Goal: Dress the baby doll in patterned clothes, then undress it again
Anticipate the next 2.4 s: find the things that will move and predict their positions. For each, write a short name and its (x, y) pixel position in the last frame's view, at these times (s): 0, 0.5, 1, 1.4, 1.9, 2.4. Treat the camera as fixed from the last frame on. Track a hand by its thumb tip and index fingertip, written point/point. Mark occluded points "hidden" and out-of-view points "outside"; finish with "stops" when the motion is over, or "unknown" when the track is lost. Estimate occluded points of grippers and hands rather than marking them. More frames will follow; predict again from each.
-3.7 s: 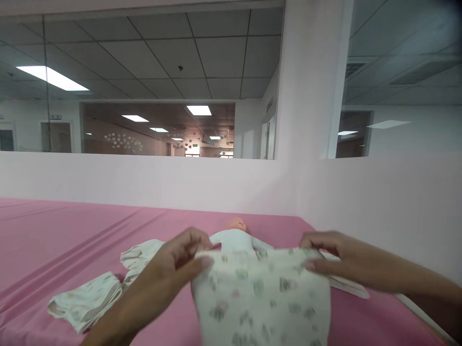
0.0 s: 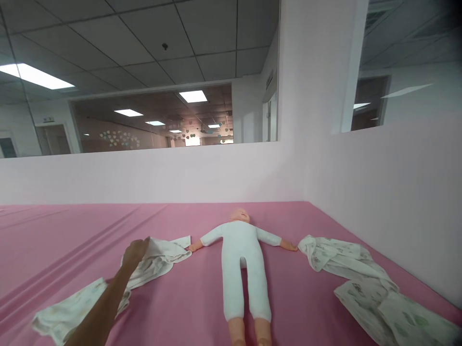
white baby shirt with yellow print: hidden (230, 280) (228, 312) (246, 336) outside (199, 300)

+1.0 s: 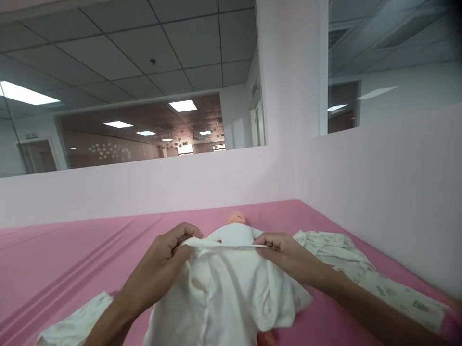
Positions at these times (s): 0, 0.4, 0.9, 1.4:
white baby shirt with yellow print: (227, 293) (242, 308) (228, 327) (203, 293)
left hand: (194, 248)/(202, 246) (201, 280)/(195, 296) unknown
right hand: (257, 249)/(256, 260) (272, 256)/(271, 270) (297, 304)/(289, 310) (239, 235)/(254, 242)

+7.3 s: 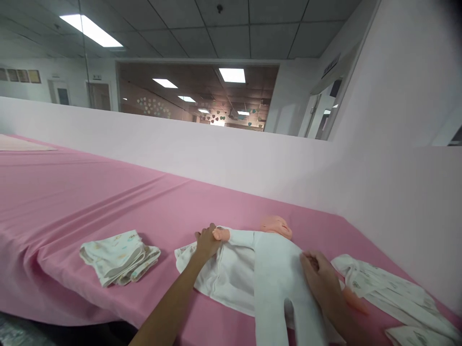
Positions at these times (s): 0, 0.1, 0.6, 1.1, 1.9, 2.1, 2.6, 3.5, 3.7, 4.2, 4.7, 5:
white baby shirt with yellow print: (231, 277) (231, 276) (225, 273) (222, 277) (225, 281) (225, 282) (224, 282) (226, 278) (224, 276) (220, 274) (231, 239) (234, 244)
left hand: (217, 236)/(219, 235) (219, 234)/(219, 233) (216, 226)/(216, 221) (218, 246)/(210, 248) (209, 237)/(208, 240) (211, 236)/(208, 243) (219, 238)/(218, 239) (213, 230)/(214, 235) (210, 222)/(212, 229) (211, 213)/(215, 217) (261, 252)/(269, 240) (250, 281)/(260, 273)
right hand: (298, 252)/(295, 250) (281, 245)/(279, 238) (227, 239)/(227, 229) (229, 238)/(228, 226) (230, 242)/(229, 235) (232, 240)/(230, 231) (231, 239)/(230, 232) (233, 236)/(232, 229) (233, 235)/(232, 230) (229, 241)/(233, 236) (245, 227)/(246, 226) (246, 228)/(246, 231)

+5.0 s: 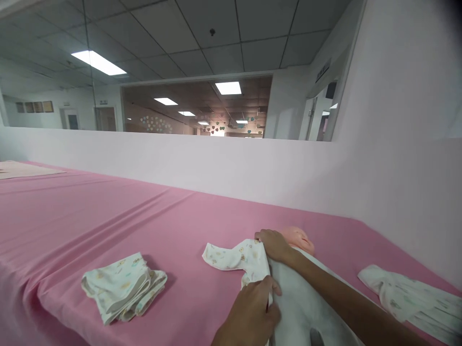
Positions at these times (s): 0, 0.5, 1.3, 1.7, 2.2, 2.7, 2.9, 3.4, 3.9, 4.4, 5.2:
white baby shirt with yellow print: (249, 264) (262, 266) (284, 265) (282, 267) (331, 293) (351, 306) (352, 308) (351, 312) (359, 327) (365, 317) (378, 314)
baby doll with white body: (300, 290) (300, 290) (303, 288) (301, 287) (301, 279) (301, 286) (297, 286) (300, 286) (309, 291) (299, 292) (309, 298)
left hand: (272, 309)/(282, 298) (284, 283)/(285, 282) (350, 289)/(352, 277) (358, 296)/(347, 275) (347, 269)/(335, 258) (343, 272)/(330, 262) (339, 270)/(326, 261) (340, 274)/(329, 263) (393, 299)/(378, 277) (365, 283)/(340, 277) (323, 268)/(317, 269)
right hand: (259, 243)/(259, 246) (370, 290)/(370, 302) outside outside (422, 340)/outside (435, 279)/(430, 283) (430, 285)/(422, 287) (347, 270)/(345, 265) (343, 281)/(343, 280) (365, 268)/(363, 273) (382, 340)/(372, 337)

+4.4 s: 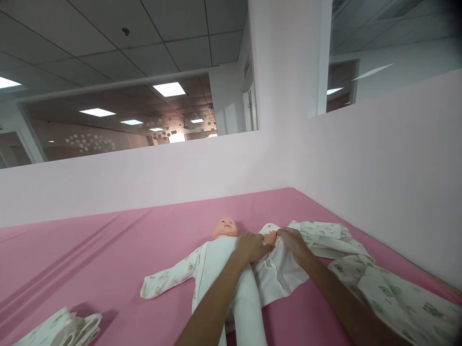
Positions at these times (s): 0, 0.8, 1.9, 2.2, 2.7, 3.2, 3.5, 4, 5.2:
white baby shirt with yellow print: (269, 274) (255, 274) (220, 298) (217, 285) (219, 276) (223, 277) (223, 282) (222, 285) (222, 287)
baby doll with white body: (228, 277) (230, 279) (217, 278) stops
left hand: (273, 247)/(263, 248) (244, 248)/(243, 249) (209, 257)/(209, 253) (209, 250)/(205, 256) (205, 238)/(209, 240) (214, 240)/(221, 236) (214, 241)/(220, 241) (215, 246)/(219, 247) (214, 245)/(212, 244)
right hand: (279, 233)/(279, 237) (274, 288)/(272, 287) (227, 255)/(231, 259) (232, 246)/(233, 249) (225, 229)/(226, 236) (225, 233)/(224, 240) (224, 235)/(223, 241) (219, 241)/(215, 242) (225, 247)/(219, 244)

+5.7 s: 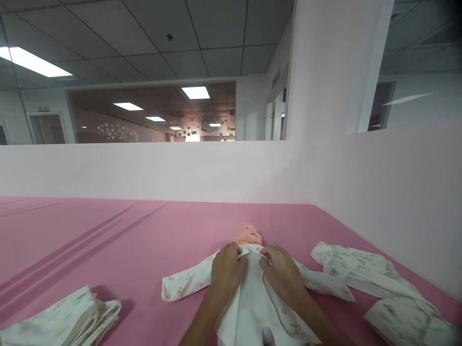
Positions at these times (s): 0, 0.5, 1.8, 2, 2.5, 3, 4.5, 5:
white baby shirt with yellow print: (254, 293) (255, 293) (254, 293) (255, 294) (255, 295) (254, 294) (254, 284) (254, 285)
left hand: (237, 260)/(240, 262) (243, 266)/(245, 269) (248, 268)/(251, 276) (246, 271)/(250, 278) (248, 266)/(248, 278) (249, 261)/(250, 273) (256, 312)/(267, 303) (259, 314)/(267, 311)
right hand: (267, 262)/(263, 264) (264, 263)/(261, 267) (261, 266)/(256, 260) (256, 272)/(252, 267) (256, 281)/(245, 274) (257, 283)/(250, 264) (273, 310)/(268, 302) unknown

